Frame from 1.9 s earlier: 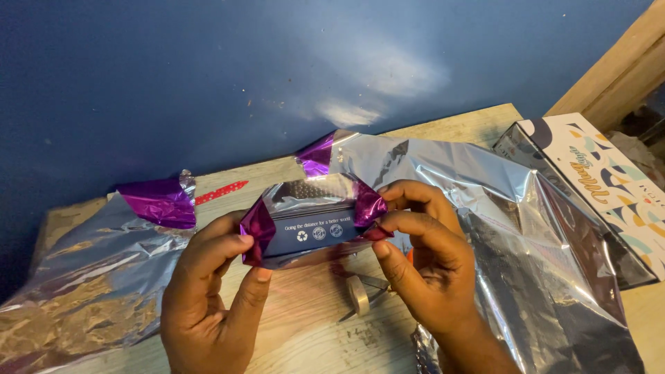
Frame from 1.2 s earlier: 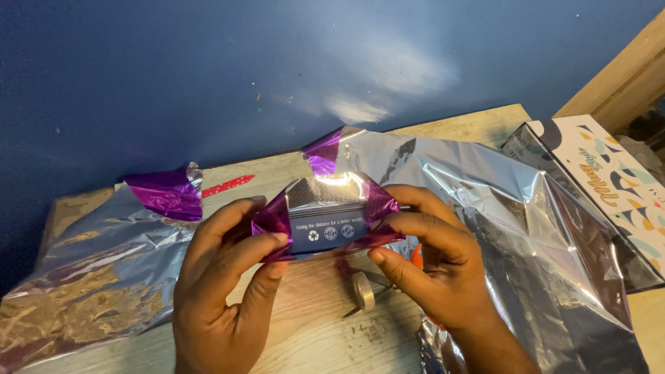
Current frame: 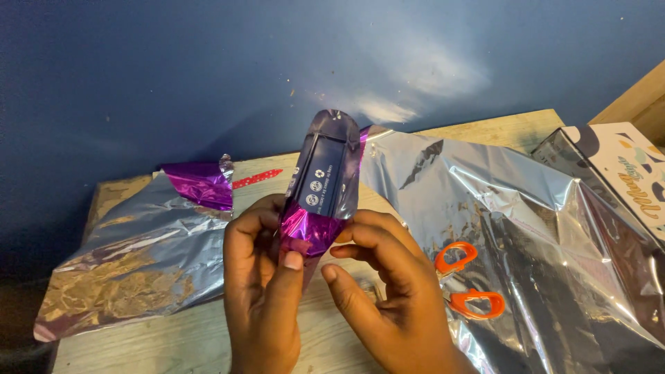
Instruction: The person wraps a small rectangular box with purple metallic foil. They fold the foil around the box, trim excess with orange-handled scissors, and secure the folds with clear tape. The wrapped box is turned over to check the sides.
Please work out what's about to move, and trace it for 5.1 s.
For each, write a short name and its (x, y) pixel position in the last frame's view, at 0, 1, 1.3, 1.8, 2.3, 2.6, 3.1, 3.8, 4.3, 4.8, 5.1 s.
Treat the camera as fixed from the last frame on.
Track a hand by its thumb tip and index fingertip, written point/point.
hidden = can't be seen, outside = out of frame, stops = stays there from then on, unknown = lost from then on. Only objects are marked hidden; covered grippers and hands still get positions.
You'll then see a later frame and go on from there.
small box wrapped in purple foil: (320, 197) (314, 212) (312, 210) (325, 203) stops
roll of clear tape: hidden hidden hidden (393, 259) (430, 229) (428, 237) (422, 234) (460, 209) (465, 234) (462, 233) (470, 245)
left hand: (297, 253)/(282, 217) (272, 224)/(288, 201) (279, 215)/(282, 183) (256, 196)/(196, 157) (428, 280)/(395, 236) (406, 259)/(402, 247) (393, 257)/(393, 253) (409, 271)/(395, 255) (451, 272)/(425, 245) (434, 264)/(420, 244) (430, 279)/(414, 257)
right hand: (330, 273)/(332, 234) (329, 270)/(326, 245) (355, 294)/(345, 265) (388, 288)/(376, 234) (432, 255)/(424, 215) (431, 262)/(417, 220) (419, 252)/(415, 221) (484, 223)/(457, 188) (496, 268)/(457, 198) (476, 256)/(478, 229) (466, 280)/(482, 263)

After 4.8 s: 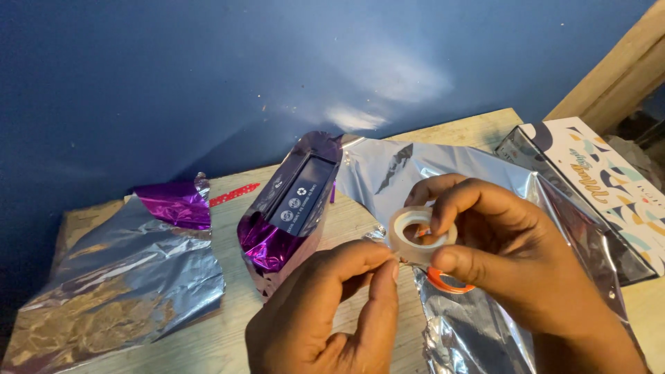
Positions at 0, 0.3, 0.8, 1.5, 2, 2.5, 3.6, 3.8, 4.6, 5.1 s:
roll of clear tape: (422, 234) (431, 244) (418, 247) (388, 298) (377, 292) (367, 287) hidden hidden hidden hidden
orange-handled scissors: (434, 270) (434, 270) (434, 270) (434, 270) (438, 250) (455, 241) (479, 277) (467, 277) (452, 264) (444, 262)
left hand: (395, 266)/(379, 247) (393, 281)/(374, 260) (377, 292)/(364, 267) (369, 301)/(359, 254) (356, 323)/(349, 266) (349, 287)/(344, 254) (363, 261)/(352, 229) (369, 257)/(363, 227) (372, 264)/(361, 231) (368, 264)/(359, 232)
right hand: (438, 255)/(440, 229) (426, 279)/(440, 261) (420, 280)/(428, 258) (418, 262)/(402, 245) (444, 268)/(423, 232) (458, 267)/(448, 229) (498, 327)/(482, 269) (480, 320)/(463, 265) (457, 302)/(440, 256) (460, 285)/(446, 254)

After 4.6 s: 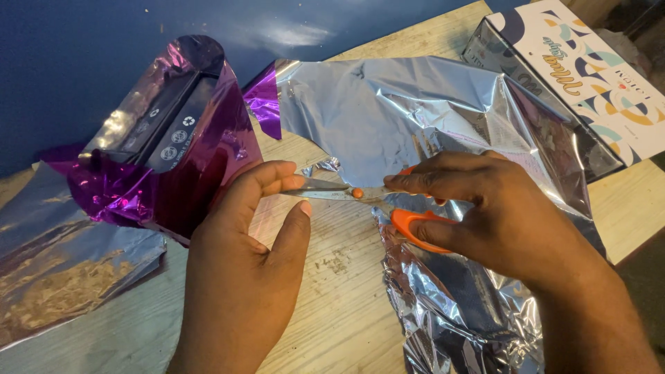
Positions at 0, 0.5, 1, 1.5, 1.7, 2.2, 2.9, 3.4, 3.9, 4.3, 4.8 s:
roll of clear tape: hidden hidden hidden hidden (304, 213) (308, 214) (319, 171) (313, 167) (340, 117) stops
orange-handled scissors: (376, 198) (378, 197) (380, 202) (379, 206) (381, 204) (381, 205) (375, 177) (372, 199) (387, 177) stops
small strip of clear tape: hidden hidden hidden hidden hidden hidden (282, 187) (302, 216) (324, 229) (339, 225) (412, 197)
left hand: (306, 210)/(291, 174) (301, 211)/(290, 175) (309, 224)/(293, 173) (308, 226)/(293, 171) (308, 227)/(294, 173) (317, 234)/(295, 169) (322, 234)/(289, 165) (289, 219)/(293, 174) (318, 248)/(316, 189) (315, 255)/(299, 211) (37, 219)/(20, 203)
right hand: (412, 236)/(391, 188) (417, 216)/(399, 185) (419, 225)/(399, 191) (414, 231)/(400, 201) (419, 228)/(407, 193) (416, 228)/(405, 197) (396, 195)/(392, 164) (395, 187)/(392, 175) (345, 232)/(321, 239) (364, 220)/(356, 232) (417, 210)/(407, 207)

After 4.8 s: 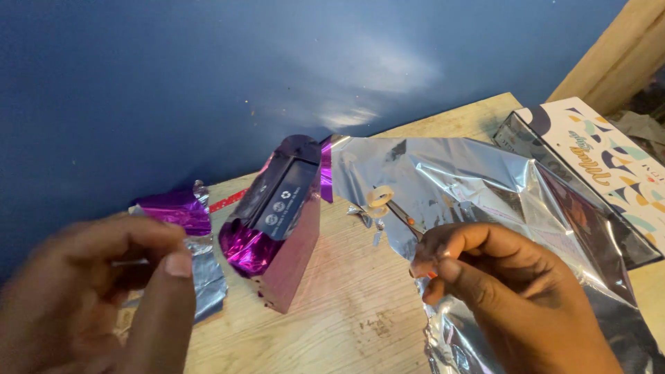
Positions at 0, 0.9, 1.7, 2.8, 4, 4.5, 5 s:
small box wrapped in purple foil: (277, 223) (259, 240) (262, 233) (262, 235) (260, 236) (270, 232) (271, 231)
small strip of clear tape: (442, 256) (250, 225) (252, 240) (244, 248) (240, 246) hidden hidden
left hand: (183, 257)/(171, 244) (230, 269)/(245, 245) (242, 263)/(231, 207) (242, 247)/(257, 218) (238, 245)/(250, 212) (250, 244)/(251, 213) (254, 242)/(248, 209)
right hand: (446, 266)/(437, 263) (266, 213)/(265, 215) (275, 238)/(275, 230) (248, 245)/(254, 236) (241, 248)/(253, 241) (243, 227)/(262, 224) (253, 224)/(271, 215)

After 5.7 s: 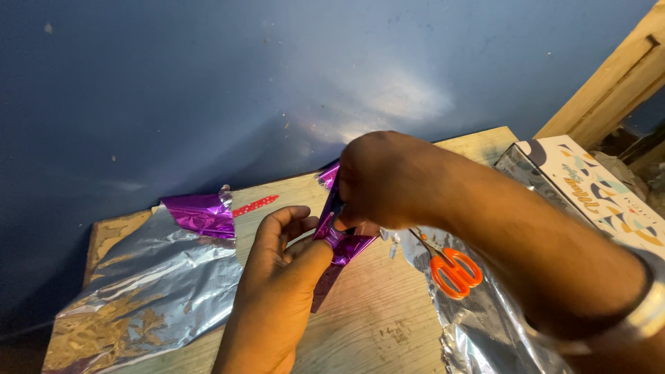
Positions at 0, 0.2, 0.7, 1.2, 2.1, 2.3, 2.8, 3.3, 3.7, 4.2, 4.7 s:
small box wrapped in purple foil: (338, 234) (335, 235) (334, 237) (329, 237) (338, 228) (337, 228) (305, 219) (295, 229) (293, 231) (285, 231) (281, 210)
left hand: (322, 245)/(306, 216) (321, 243)/(307, 213) (316, 241)/(314, 216) (320, 232)/(318, 212) (319, 251)/(293, 215) (327, 306)/(278, 237) (255, 247)/(236, 214) (242, 252)/(236, 226) (244, 254)/(235, 232) (235, 238)/(223, 208) (308, 245)/(272, 214)
right hand: (343, 227)/(363, 228) (339, 209)/(340, 202) (321, 240)/(348, 218) (330, 244)/(347, 221) (400, 173)/(388, 140) (363, 206)/(352, 157) (353, 229)/(351, 184) (345, 235)/(343, 211) (352, 231)/(348, 206) (344, 232)/(337, 215) (319, 224)/(341, 177)

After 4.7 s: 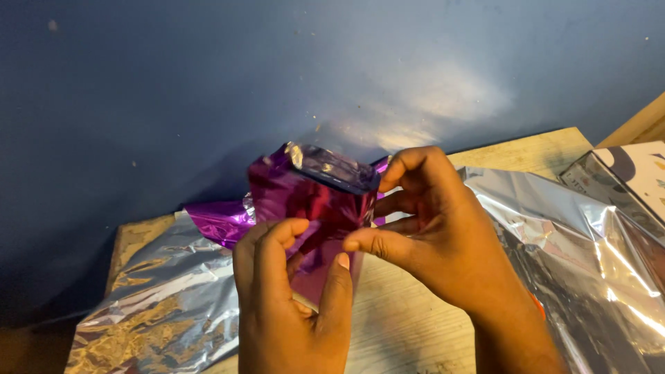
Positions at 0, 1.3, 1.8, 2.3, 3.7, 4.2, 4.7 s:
roll of clear tape: (446, 225) (446, 225) (446, 225) (448, 223) (457, 228) (458, 230) (457, 246)
orange-handled scissors: (500, 277) (500, 277) (500, 270) (536, 267) (549, 262) (561, 260) (556, 275)
left hand: (344, 264)/(305, 227) (337, 287)/(279, 258) (445, 273)/(425, 249) (468, 239)/(434, 206) (466, 230)/(460, 232) (441, 227)/(456, 237) (456, 245)/(462, 240)
right hand: (359, 243)/(386, 189) (463, 234)/(464, 203) (455, 226)/(456, 213) (500, 273)/(495, 243) (504, 272)/(497, 265) (523, 268)/(509, 260) (522, 285)/(507, 273)

